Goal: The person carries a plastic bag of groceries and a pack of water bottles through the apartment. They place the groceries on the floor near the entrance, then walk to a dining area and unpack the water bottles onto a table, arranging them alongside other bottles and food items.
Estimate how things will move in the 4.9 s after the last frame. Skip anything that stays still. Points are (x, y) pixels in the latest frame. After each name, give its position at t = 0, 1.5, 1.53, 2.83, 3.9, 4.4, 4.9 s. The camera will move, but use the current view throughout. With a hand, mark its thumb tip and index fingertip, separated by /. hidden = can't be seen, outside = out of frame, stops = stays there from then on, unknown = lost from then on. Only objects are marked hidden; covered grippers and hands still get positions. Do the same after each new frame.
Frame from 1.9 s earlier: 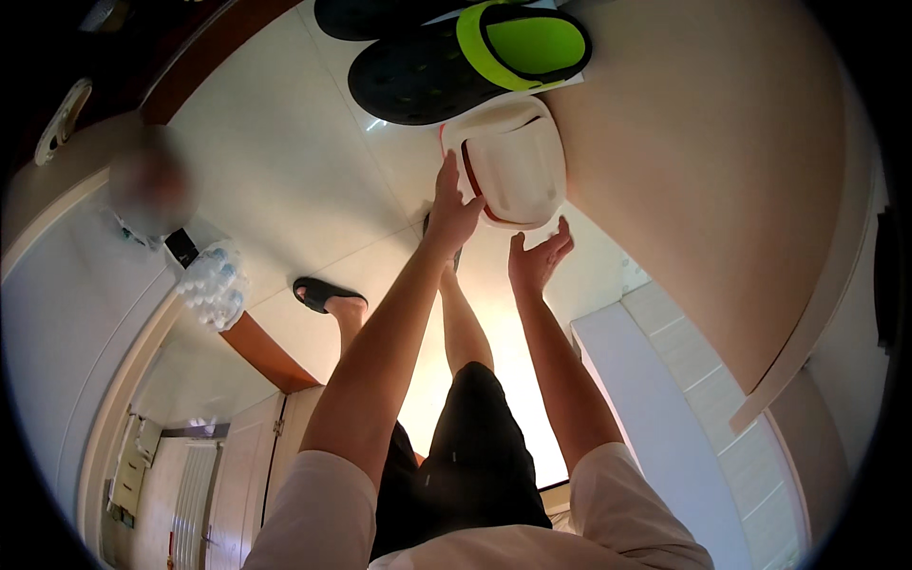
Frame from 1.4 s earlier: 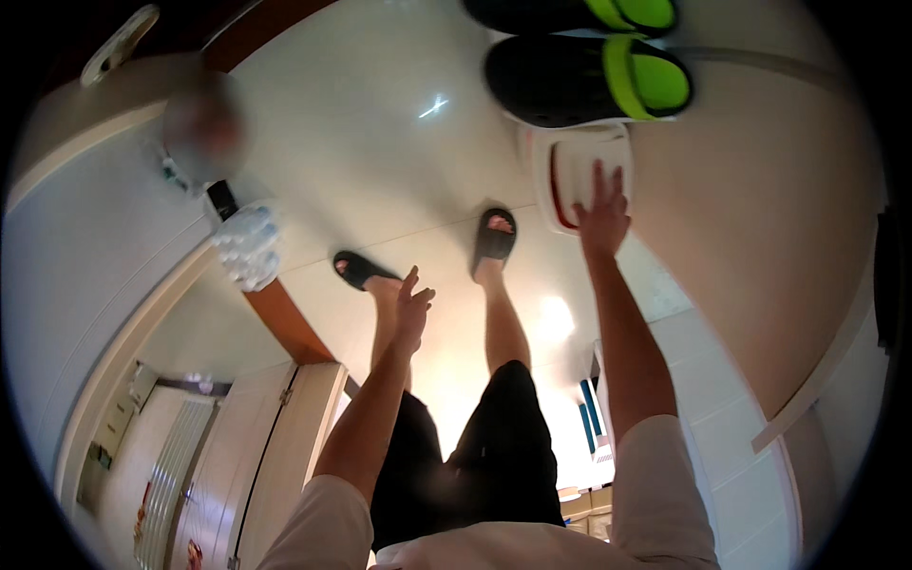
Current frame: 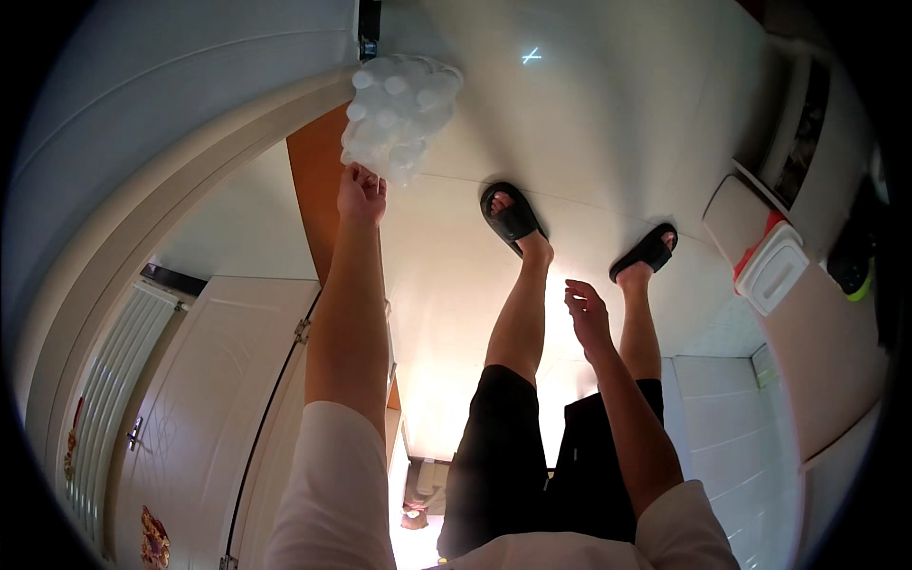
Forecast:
shrink-wrapped pack of water bottles: (399, 117) (639, 343) (659, 359) (605, 523) (529, 540) (550, 535) (574, 531)
left hand: (354, 164)/(360, 160) (523, 328)/(519, 323) (536, 346)/(532, 338) (609, 546)/(618, 540) (534, 544)/(539, 539) (556, 538)/(559, 535) (579, 530)/(582, 528)
right hand: (567, 296)/(568, 283) (622, 378)/(639, 350) (628, 386)/(647, 357) (580, 536)/(589, 534) (516, 539)/(514, 540) (540, 534)/(539, 534) (567, 532)/(565, 533)

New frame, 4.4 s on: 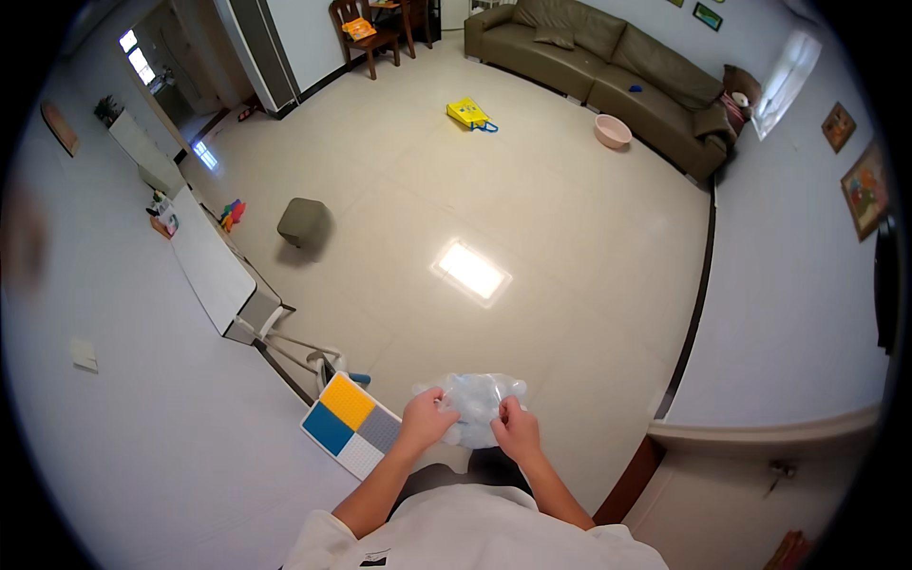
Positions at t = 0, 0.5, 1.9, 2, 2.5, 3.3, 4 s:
shrink-wrapped pack of water bottles: (473, 406) (432, 246) (290, 93) (286, 92) (243, 94) (199, 96) (195, 81)
left hand: (454, 413)/(445, 407) (413, 256)/(407, 257) (285, 97)/(282, 101) (281, 97)/(278, 101) (237, 98)/(234, 102) (194, 98)/(192, 101) (189, 84)/(188, 86)
right hand: (496, 420)/(503, 414) (452, 248)/(458, 240) (302, 88)/(304, 85) (298, 88)/(299, 85) (251, 90)/(252, 88) (207, 93)/(208, 91) (199, 79)/(201, 78)

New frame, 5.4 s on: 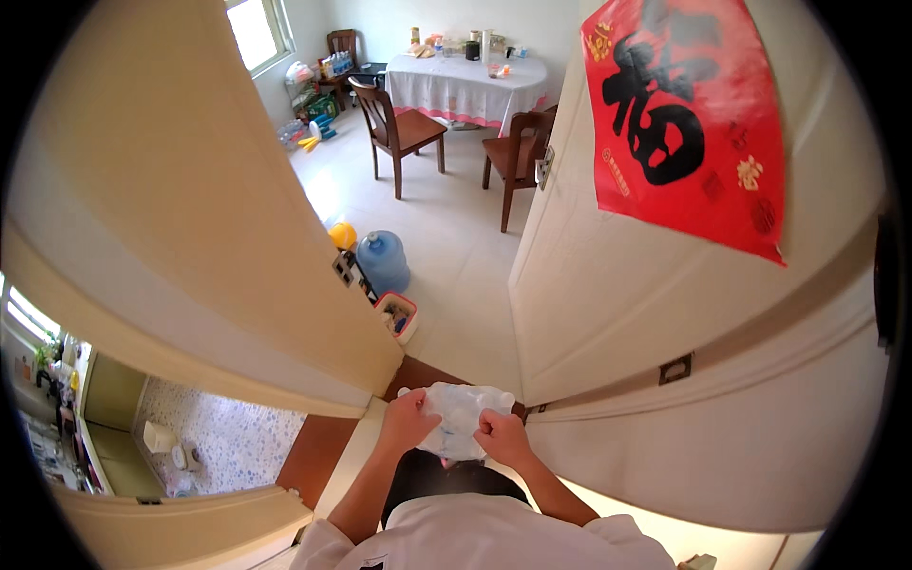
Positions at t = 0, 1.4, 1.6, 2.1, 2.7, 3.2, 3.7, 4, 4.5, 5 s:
shrink-wrapped pack of water bottles: (459, 418) (459, 162) (449, 146) (408, 111) (369, 84) (328, 86) (300, 80) (299, 74) (307, 59) (320, 50)
left hand: (437, 417)/(423, 408) (445, 191)/(436, 192) (439, 172)/(431, 175) (406, 134)/(399, 137) (359, 109)/(355, 112) (323, 109)/(320, 112) (298, 97)/(295, 101) (295, 90)/(292, 93) (304, 72)/(301, 75) (320, 61)/(319, 64)
right hand: (478, 431)/(488, 430) (475, 200)/(482, 199) (467, 180)/(473, 179) (428, 143)/(434, 142) (378, 109)/(380, 108) (339, 107)/(342, 105) (312, 99)/(315, 98) (308, 92)/(310, 91) (315, 74)/(317, 73) (330, 63)/(332, 61)

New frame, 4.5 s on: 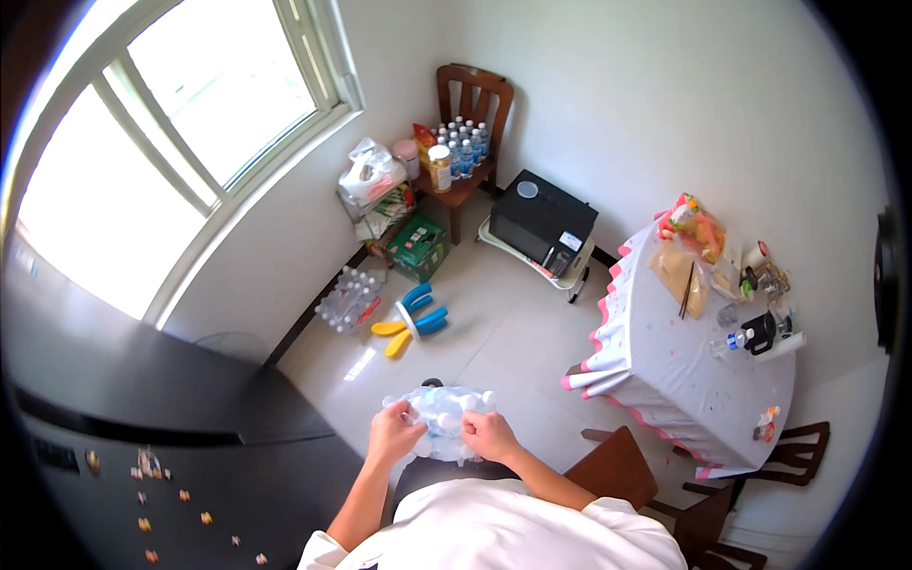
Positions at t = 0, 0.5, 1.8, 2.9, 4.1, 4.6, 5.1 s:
shrink-wrapped pack of water bottles: (443, 420) (473, 297) (577, 189) (568, 198) stops
jar with white lid and yellow label: (440, 168) (440, 168) (440, 168) (440, 168) (442, 166) (427, 158) (424, 154)
left hand: (422, 426)/(411, 418) (461, 302)/(453, 296) (562, 184)/(558, 187) (542, 200)/(544, 197) (449, 173)/(434, 158) (431, 167)/(415, 152) (408, 157)/(402, 139)
right hand: (463, 433)/(471, 431) (496, 318)/(501, 314) (593, 202)/(594, 194) (572, 206)/(575, 201) (514, 188)/(514, 184) (517, 203)/(516, 200) (509, 209)/(507, 205)

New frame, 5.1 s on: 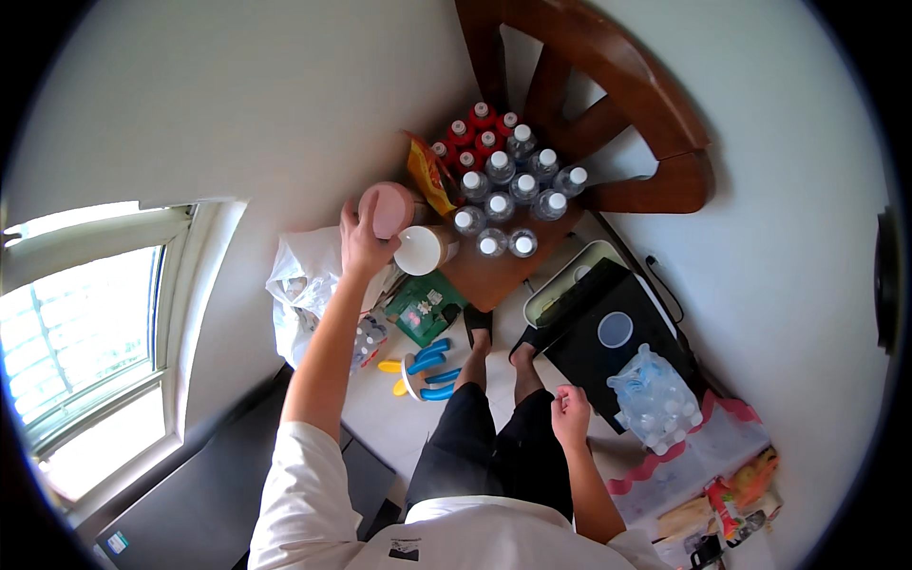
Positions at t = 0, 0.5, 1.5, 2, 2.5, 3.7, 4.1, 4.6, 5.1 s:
jar with white lid and yellow label: (423, 248) (423, 248) (423, 248) (423, 248) (423, 248) (366, 197) stops
jar with pink lid: (389, 209) (392, 208) (409, 333) stops
yellow and red snack bag: (430, 175) (430, 175) (430, 175) (430, 175) (430, 175) (409, 166) (410, 171) (410, 168) (427, 172)
left hand: (391, 238)/(372, 191) (397, 237)/(402, 182) (414, 363)/(402, 327) (421, 345)/(415, 306) (435, 320)/(403, 277) (378, 212)/(355, 174) stops
right hand: (557, 396)/(558, 388) (512, 396)/(513, 387) (505, 375)/(504, 363) (509, 368)/(509, 356) (513, 327)/(514, 309) (436, 162)/(433, 161) (433, 176)/(435, 174) (427, 176)/(434, 177) (448, 256)/(445, 235)

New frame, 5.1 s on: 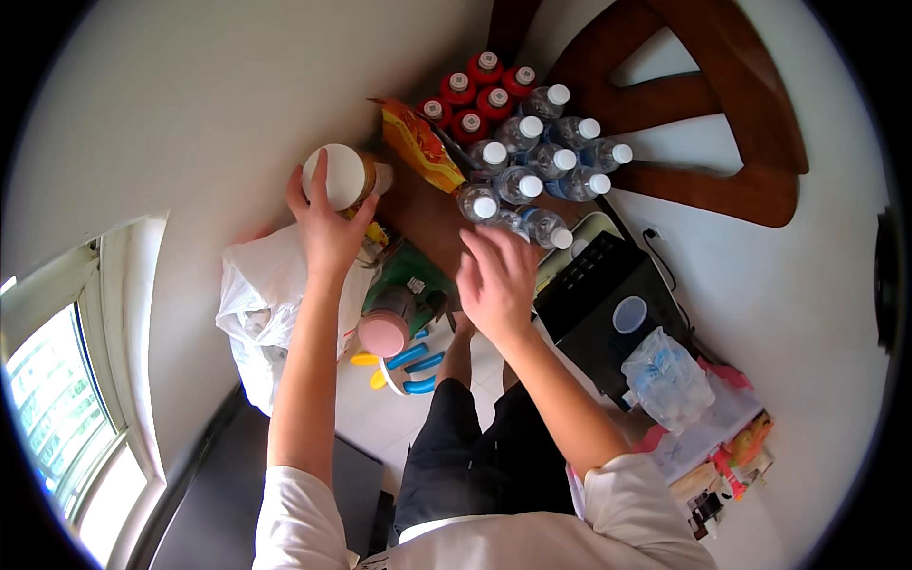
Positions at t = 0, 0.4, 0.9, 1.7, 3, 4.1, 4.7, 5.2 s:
water bottle with white cap: (547, 229) (547, 229) (555, 205) stops
left hand: (368, 197)/(323, 151) (456, 229)/(444, 182) (482, 222)/(472, 196) (466, 207)/(455, 187) (501, 327)/(495, 295) (647, 377)/(650, 376) (627, 407)/(645, 386) (631, 389)/(651, 369)
right hand: (470, 258)/(469, 232) (548, 260)/(578, 232) (548, 215)/(561, 193) (489, 247)/(519, 215) (566, 347)/(580, 329) (665, 413)/(675, 409) (651, 411)/(664, 403) (654, 414)/(662, 405)

